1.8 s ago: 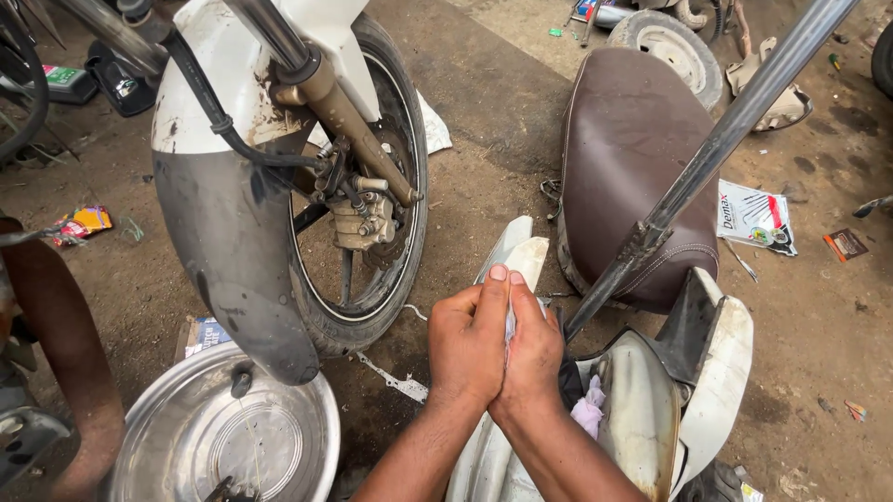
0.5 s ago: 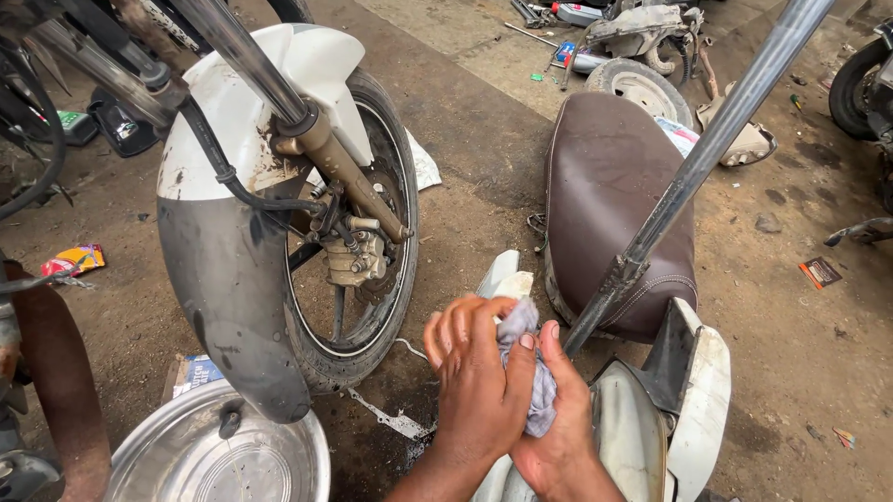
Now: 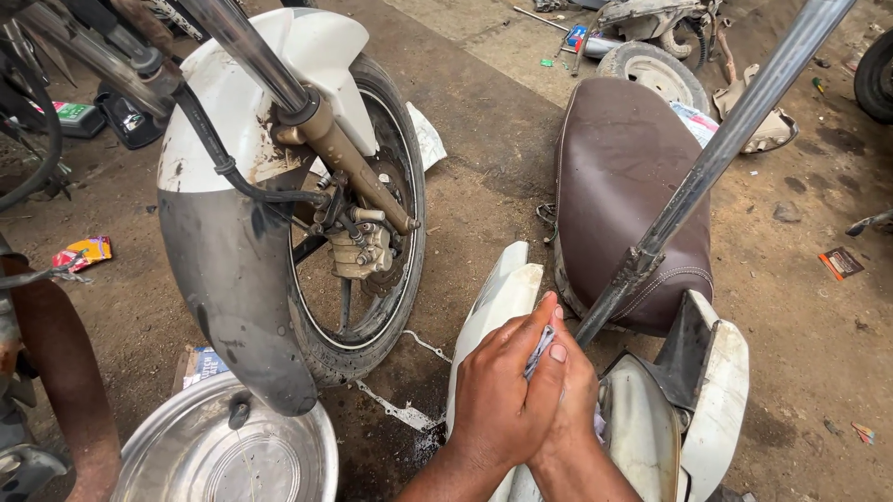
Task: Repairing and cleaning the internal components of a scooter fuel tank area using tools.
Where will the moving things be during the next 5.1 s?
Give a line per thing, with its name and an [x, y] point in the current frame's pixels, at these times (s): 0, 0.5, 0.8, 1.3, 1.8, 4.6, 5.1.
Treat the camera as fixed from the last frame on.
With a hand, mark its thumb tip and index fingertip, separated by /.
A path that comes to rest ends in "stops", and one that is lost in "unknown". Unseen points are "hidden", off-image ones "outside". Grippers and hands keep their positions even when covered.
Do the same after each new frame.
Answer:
lavender checkered cloth: [539, 351] [543, 356] [539, 350] [525, 362] [515, 341] [500, 292] [553, 310]
white fuel tank with side shrouds: [607, 418] [607, 418] [607, 418] [607, 418] [607, 418] [582, 400] [643, 400]
left hand: [557, 346]/[547, 298] [553, 317]/[560, 331] [566, 324]/[566, 322] [510, 286]/[532, 312] [502, 279]/[526, 310] [546, 280]/[511, 264] [583, 327]/[544, 299]
right hand: [564, 310]/[535, 322] [604, 296]/[495, 293] [599, 301]/[508, 296] [537, 315]/[515, 318] [521, 309]/[492, 324] unknown

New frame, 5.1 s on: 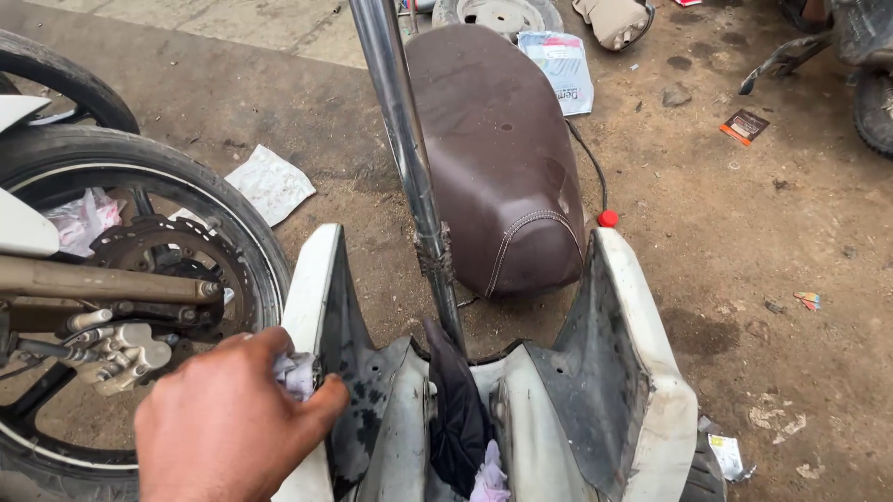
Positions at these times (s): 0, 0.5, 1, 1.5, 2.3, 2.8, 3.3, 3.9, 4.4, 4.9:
lavender checkered cloth: [294, 374] [252, 336] [251, 350] [245, 354] [274, 343] [271, 349] [188, 455] outside outside outside
white fuel tank with side shrouds: [467, 425] [463, 442] [457, 474] outside [468, 463] [469, 474] [434, 471] stops
crumpled pink plastic wad: [490, 478] [490, 478] [490, 478] [490, 478] [490, 478] [490, 478] [490, 478] [470, 366] [463, 354] [471, 351]
left hand: [341, 379]/[287, 360] [310, 352]/[255, 319] [305, 363]/[249, 333] [278, 371]/[214, 335] [310, 360]/[252, 327] [311, 373]/[244, 342] [262, 468]/[194, 437] [218, 470]/[256, 460] [269, 492]/[277, 459] outside/[367, 480]

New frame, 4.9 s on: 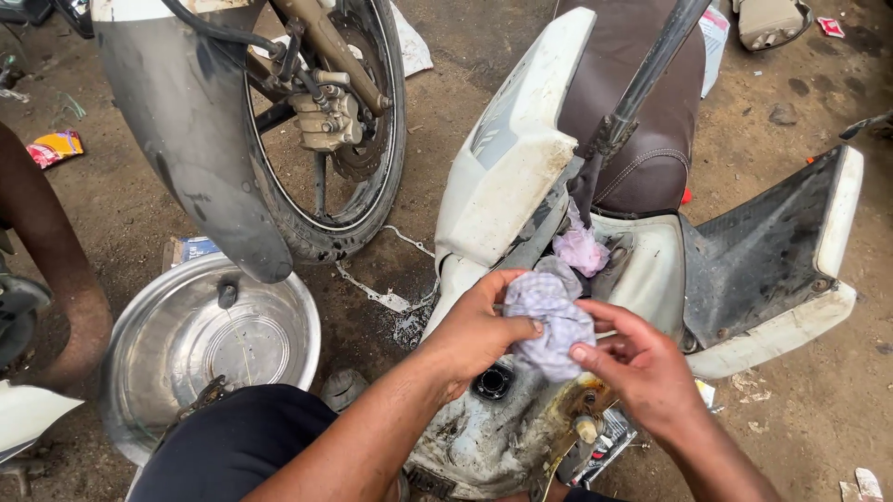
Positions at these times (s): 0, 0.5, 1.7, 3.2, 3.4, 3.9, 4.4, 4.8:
lavender checkered cloth: [548, 321] [573, 367] [591, 378] [500, 365] [478, 363] [478, 367] [470, 370] [486, 388]
left hand: [534, 317]/[517, 277] [569, 306]/[565, 316] [534, 340]/[549, 317] [451, 404]/[437, 373] [447, 395]/[436, 368] [442, 389]/[445, 361] [439, 398]/[443, 382] [452, 444]/[472, 414]
right hand: [585, 351]/[581, 309] [603, 389]/[622, 333] [659, 406]/[667, 309] [535, 368]/[539, 356] [489, 419]/[500, 374] [457, 401]/[473, 385] [480, 354]/[484, 332] [484, 437]/[497, 384]

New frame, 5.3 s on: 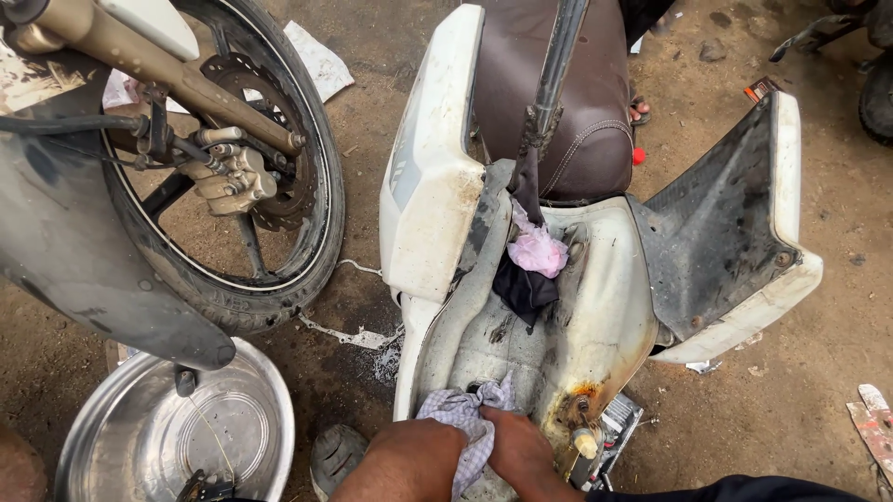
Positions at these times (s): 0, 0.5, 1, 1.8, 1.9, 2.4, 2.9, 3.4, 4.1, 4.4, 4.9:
lavender checkered cloth: [463, 423] [459, 421] [459, 432] [467, 422] [469, 419] [473, 404] [474, 404] [471, 402] [453, 422] [456, 421] [463, 424]
left hand: [436, 501]/[450, 458] [439, 497]/[449, 456] [432, 496]/[433, 478] [440, 498]/[444, 453] [439, 489]/[438, 462] [433, 453]/[433, 423] [443, 449]/[439, 420] [429, 487]/[443, 452] [433, 467]/[416, 455] [423, 468]/[429, 458] [452, 462]/[439, 446]
right hand: [494, 441]/[489, 403] [484, 422]/[476, 417] [474, 417]/[475, 400] [478, 439]/[482, 418] [492, 445]/[485, 415] [469, 444]/[468, 424] [470, 424]/[476, 437] [469, 431]/[474, 405] [466, 425]/[471, 428] [458, 447]/[472, 398] [476, 437]/[487, 394]

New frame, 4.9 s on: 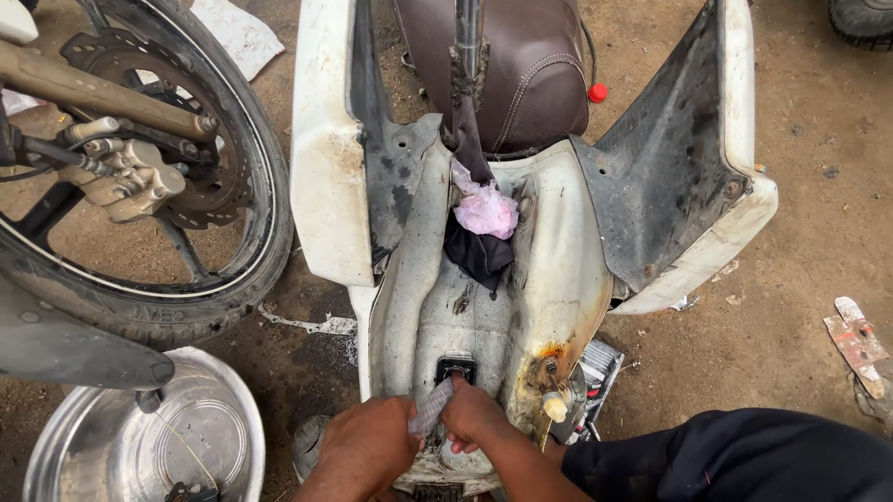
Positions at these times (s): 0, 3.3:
lavender checkered cloth: [433, 406] [422, 427]
left hand: [418, 447]/[406, 432] [392, 477]/[396, 463]
right hand: [449, 416]/[459, 371] [614, 462]/[597, 432]

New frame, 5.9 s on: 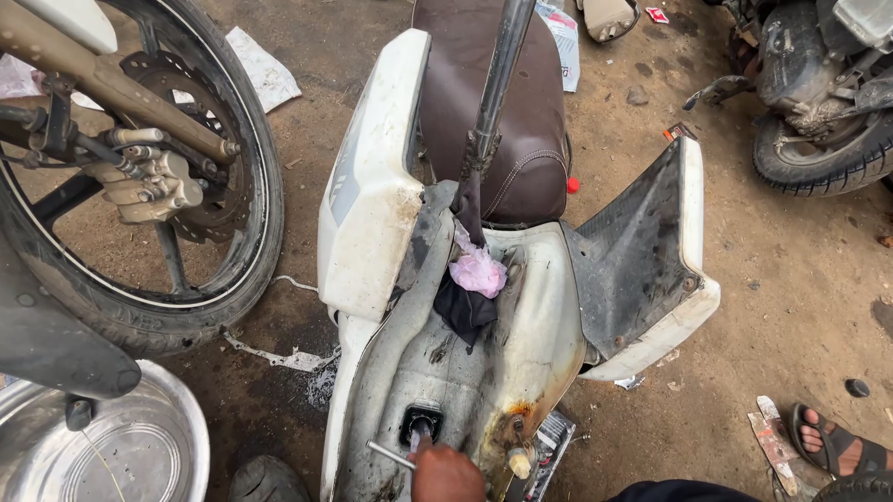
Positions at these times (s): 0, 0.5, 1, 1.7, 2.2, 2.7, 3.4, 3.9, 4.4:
lavender checkered cloth: [419, 441] [427, 455] [433, 465] [437, 476] stops
metal T-handle wrench: [405, 460] [445, 388] [444, 396] [419, 399] [425, 406] [454, 386] [446, 373] [457, 387] [457, 383]
right hand: [432, 487]/[442, 495] [439, 415]/[457, 434] [438, 409]/[457, 430] [442, 413]/[450, 414] [432, 430]/[452, 435] [443, 410]/[455, 424] [433, 401]/[441, 419] [440, 412]/[453, 427] [444, 404]/[458, 424]

